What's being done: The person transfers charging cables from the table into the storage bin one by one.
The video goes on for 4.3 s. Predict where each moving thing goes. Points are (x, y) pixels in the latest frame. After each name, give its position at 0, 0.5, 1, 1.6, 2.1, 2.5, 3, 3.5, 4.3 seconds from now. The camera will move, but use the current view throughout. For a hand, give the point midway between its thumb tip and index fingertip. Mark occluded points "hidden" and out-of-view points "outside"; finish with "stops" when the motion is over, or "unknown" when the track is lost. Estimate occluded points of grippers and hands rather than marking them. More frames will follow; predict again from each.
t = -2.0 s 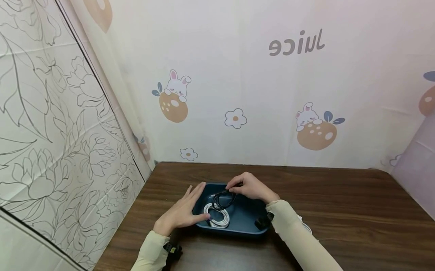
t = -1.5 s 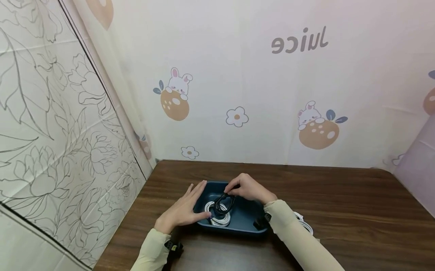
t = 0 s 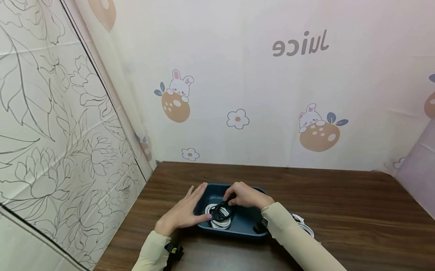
right hand: (232, 204) (233, 205) (233, 205) (234, 203) (233, 199) (236, 193) (247, 184) (263, 180) (284, 182)

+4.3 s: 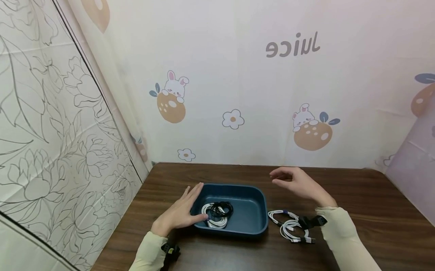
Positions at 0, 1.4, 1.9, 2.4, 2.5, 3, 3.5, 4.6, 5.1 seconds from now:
white cable with blue tie: (282, 218) (282, 218) (282, 218) (283, 218) (283, 218) (285, 215) (286, 208) (288, 195) (290, 193)
right hand: (279, 180) (297, 202) (298, 210) (296, 215) (297, 215) (296, 213) (298, 206) (304, 193) (308, 191)

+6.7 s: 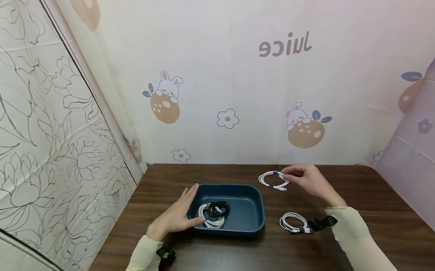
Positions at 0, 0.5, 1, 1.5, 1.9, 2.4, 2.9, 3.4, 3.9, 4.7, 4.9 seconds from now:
white cable with blue tie: (273, 180) (265, 180) (254, 179) (247, 180) (240, 181) (232, 182) (226, 187) (221, 188) (216, 190) (214, 198) (214, 203)
right hand: (290, 176) (280, 175) (269, 175) (261, 176) (254, 176) (246, 177) (239, 182) (233, 183) (228, 184) (226, 192) (227, 195)

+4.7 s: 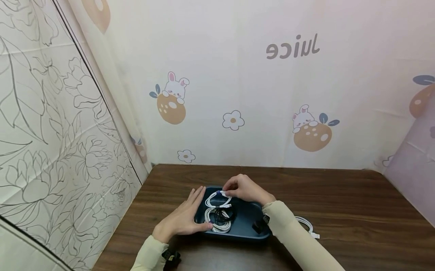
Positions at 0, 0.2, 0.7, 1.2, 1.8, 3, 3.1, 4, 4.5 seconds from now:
white cable with blue tie: (218, 199) (219, 204) (218, 209) stops
right hand: (231, 194) (231, 197) (233, 202) (234, 201) (236, 198) (271, 180) (276, 179) (305, 184) (310, 194)

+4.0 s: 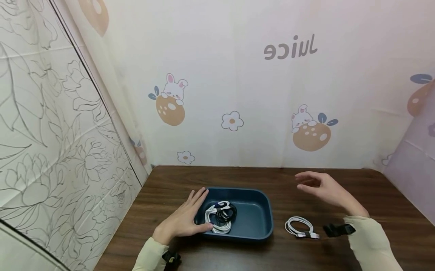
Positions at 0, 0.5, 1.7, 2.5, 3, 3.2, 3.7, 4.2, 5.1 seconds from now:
white cable with black tie: (299, 227) (299, 227) (299, 227) (302, 229) (304, 228) (303, 228) (300, 225) (298, 219) (290, 199)
right hand: (304, 183) (309, 193) (304, 216) (306, 224) (306, 220) (307, 220) (306, 218) (305, 210) (298, 192)

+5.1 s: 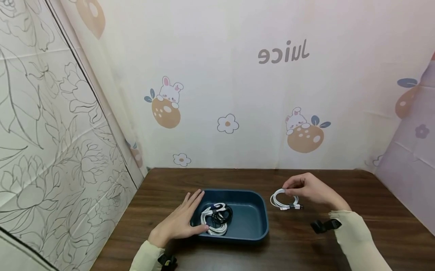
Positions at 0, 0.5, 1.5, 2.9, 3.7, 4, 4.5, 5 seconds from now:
white cable with black tie: (285, 199) (272, 195) (247, 192) (228, 197) (223, 203) (221, 206) (220, 212) (221, 218)
right hand: (293, 193) (280, 188) (254, 185) (234, 190) (229, 196) (227, 199) (225, 205) (226, 206)

